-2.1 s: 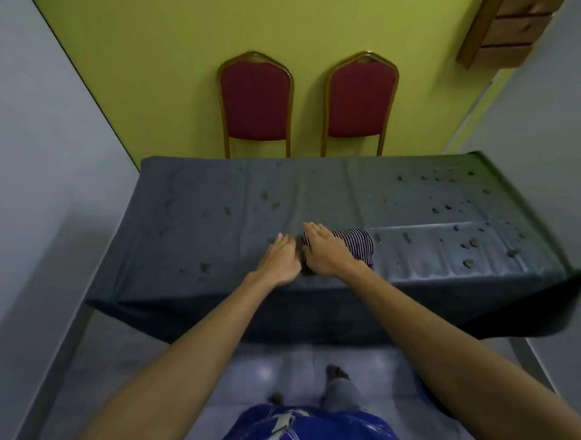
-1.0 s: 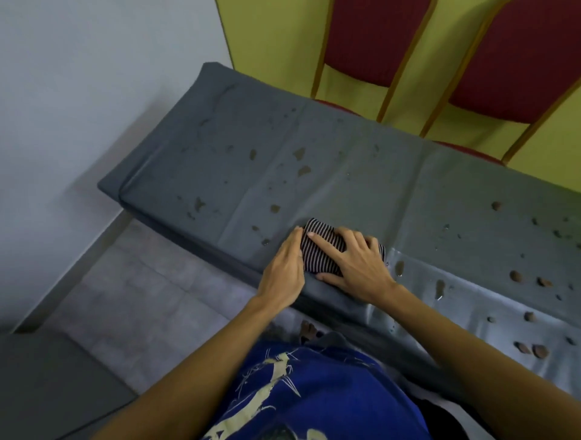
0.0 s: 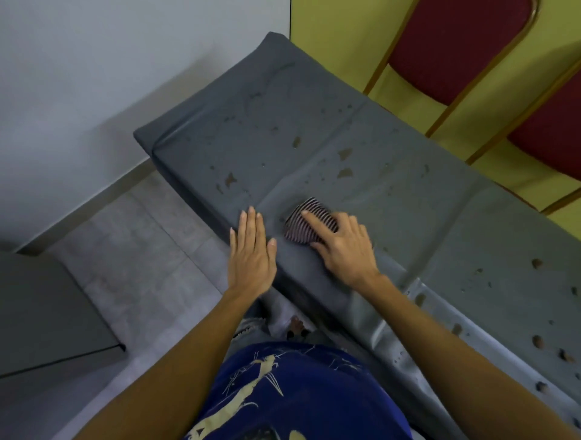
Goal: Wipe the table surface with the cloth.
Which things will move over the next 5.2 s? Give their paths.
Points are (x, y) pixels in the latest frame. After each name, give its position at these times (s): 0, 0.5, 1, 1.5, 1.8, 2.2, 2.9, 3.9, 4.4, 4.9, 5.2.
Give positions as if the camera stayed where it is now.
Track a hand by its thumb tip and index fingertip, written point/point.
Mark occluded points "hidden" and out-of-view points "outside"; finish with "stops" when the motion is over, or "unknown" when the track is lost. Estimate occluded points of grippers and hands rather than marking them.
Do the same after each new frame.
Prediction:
striped cloth: (312, 225) (287, 215) (263, 199) (298, 172) (218, 185) (257, 151) (217, 129) (209, 121) (177, 133) (164, 142) (265, 111)
left hand: (269, 241)/(255, 216) (250, 232)/(237, 210) (237, 219)/(216, 197) (221, 210)/(202, 194) (208, 195)/(185, 173) (203, 189)/(184, 170) (181, 163)/(166, 148) (172, 167)/(157, 152) (170, 166)/(158, 151) (176, 169)/(167, 159) (171, 166)/(157, 148)
right hand: (315, 242)/(310, 209) (282, 235)/(276, 206) (267, 219)/(260, 186) (295, 183)/(302, 153) (222, 200)/(212, 173) (253, 163)/(260, 133) (218, 139)/(222, 109) (214, 125)/(213, 99) (189, 140)/(175, 115) (173, 154)/(161, 126) (264, 114)/(276, 91)

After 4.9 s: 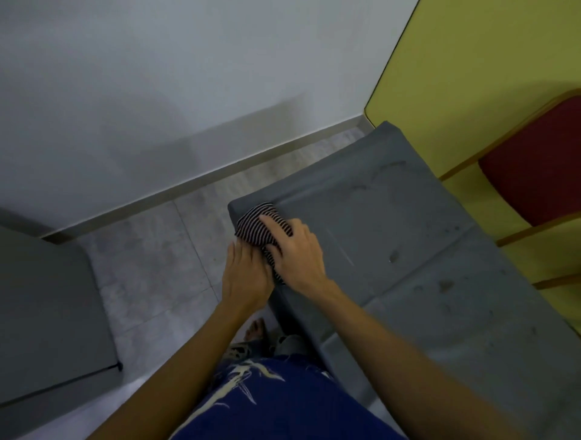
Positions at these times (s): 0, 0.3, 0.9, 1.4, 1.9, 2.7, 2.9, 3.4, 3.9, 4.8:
striped cloth: (264, 230) (372, 217) (401, 248) (383, 257) (394, 224) (344, 174) (402, 202) (354, 174) (382, 156) (396, 155)
left hand: (265, 259)/(255, 238) (263, 257)/(251, 228) (305, 248)/(296, 224) (338, 254)/(328, 226) (340, 218)/(339, 194) (325, 207)/(325, 192) (321, 199)/(328, 179) (324, 207)/(327, 185) (331, 198)/(340, 177) (351, 187)/(359, 168)
right hand: (270, 245)/(266, 214) (372, 221)/(390, 200) (399, 257)/(422, 236) (379, 273)/(397, 249) (384, 238)/(411, 215) (340, 191)/(352, 164) (396, 217)/(418, 195) (351, 192)/(365, 167) (372, 171)/(397, 151) (390, 171)/(412, 151)

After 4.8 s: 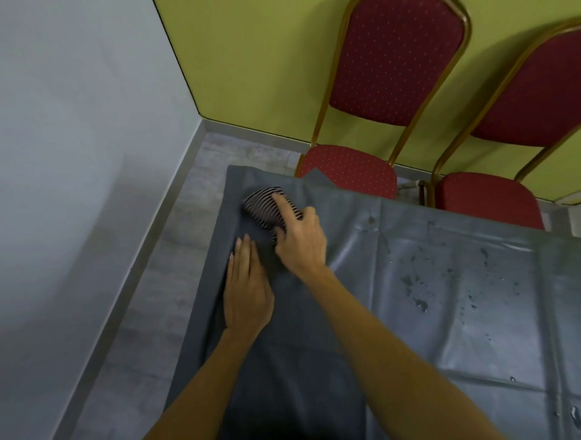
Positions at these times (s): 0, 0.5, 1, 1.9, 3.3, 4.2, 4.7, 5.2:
striped cloth: (270, 210) (257, 180) (353, 195) (354, 201) (386, 275) (515, 297) (468, 252) (439, 218)
left hand: (258, 272)/(248, 246) (278, 248)/(259, 217) (266, 240)/(254, 219) (323, 246)/(307, 220) (363, 279)/(354, 248) (391, 285)/(379, 258) (396, 272)/(381, 246) (412, 267)/(401, 240)
right hand: (279, 228)/(280, 195) (261, 197)/(265, 164) (351, 208)/(368, 181) (350, 222)/(368, 193) (385, 300)/(397, 266) (509, 312)/(545, 295) (468, 269)/(487, 243) (437, 233)/(456, 206)

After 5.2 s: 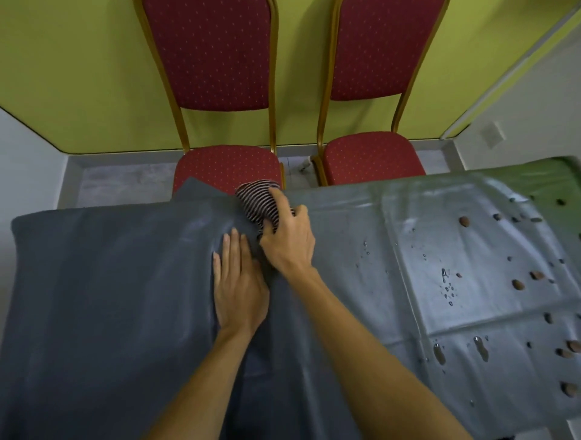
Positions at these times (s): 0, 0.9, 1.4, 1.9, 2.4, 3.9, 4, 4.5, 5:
striped cloth: (262, 204) (402, 238) (361, 284) (316, 335) (407, 378) (463, 412) (485, 396) (465, 413) (519, 359)
left hand: (252, 264)/(237, 239) (250, 262)/(237, 239) (249, 263)/(236, 240) (281, 350)/(269, 314) (285, 380)/(268, 345) (419, 400)/(393, 364) (419, 398)/(393, 364) (426, 401)/(396, 364) (417, 385)/(391, 356)
right hand: (267, 220)/(274, 187) (401, 255)/(424, 231) (362, 308)/(379, 274) (318, 362)/(330, 321) (401, 397)/(431, 366) (478, 429)/(471, 395) (498, 413)/(493, 378) (481, 427)/(470, 391) (522, 383)/(537, 343)

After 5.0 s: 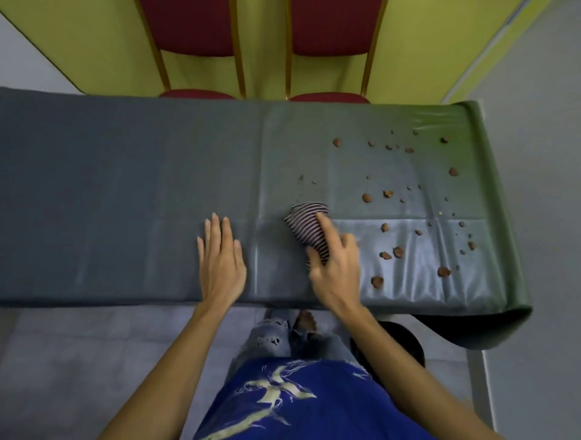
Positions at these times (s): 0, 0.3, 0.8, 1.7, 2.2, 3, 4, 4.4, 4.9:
striped cloth: (310, 228) (256, 229) (262, 199) (296, 178) (261, 151) (283, 123) (363, 128) (350, 138) (330, 120)
left hand: (232, 242)/(221, 220) (229, 235)/(214, 210) (240, 199)/(222, 181) (242, 177)/(231, 160) (258, 170)/(244, 146) (253, 163)/(242, 145) (265, 159)/(252, 142) (289, 156)/(276, 139) (313, 153)/(303, 132)
right hand: (312, 250)/(324, 214) (271, 249)/(259, 215) (269, 221)/(268, 187) (306, 197)/(308, 165) (266, 166)/(273, 140) (293, 138)/(299, 114) (357, 134)/(381, 122) (352, 148)/(370, 133) (330, 126)/(349, 115)

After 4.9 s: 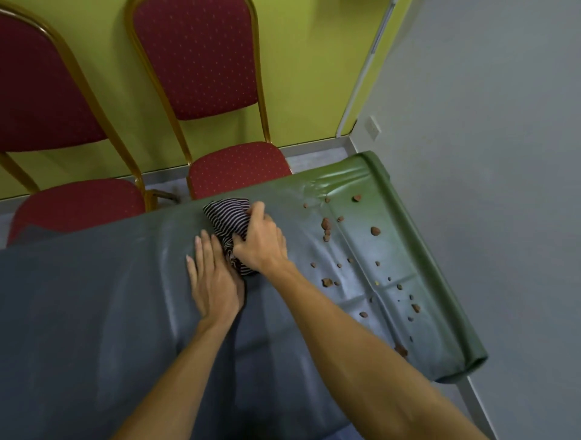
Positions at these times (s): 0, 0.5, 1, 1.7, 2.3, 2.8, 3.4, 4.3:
striped cloth: (232, 227) (275, 206) (321, 219) (332, 199) (354, 171) (376, 203) (381, 241) (342, 211)
left hand: (226, 263)/(208, 240) (256, 242)/(241, 215) (260, 231)/(246, 212) (272, 231)/(260, 210) (328, 216)/(323, 194) (328, 217)/(323, 193) (326, 216)/(325, 193) (300, 234)/(294, 210)
right hand: (235, 234)/(251, 215) (274, 212)/(295, 200) (318, 223)/(339, 215) (331, 200)/(353, 194) (370, 188)/(361, 159) (400, 217)/(386, 188) (409, 252)/(388, 223) (359, 228)/(353, 202)

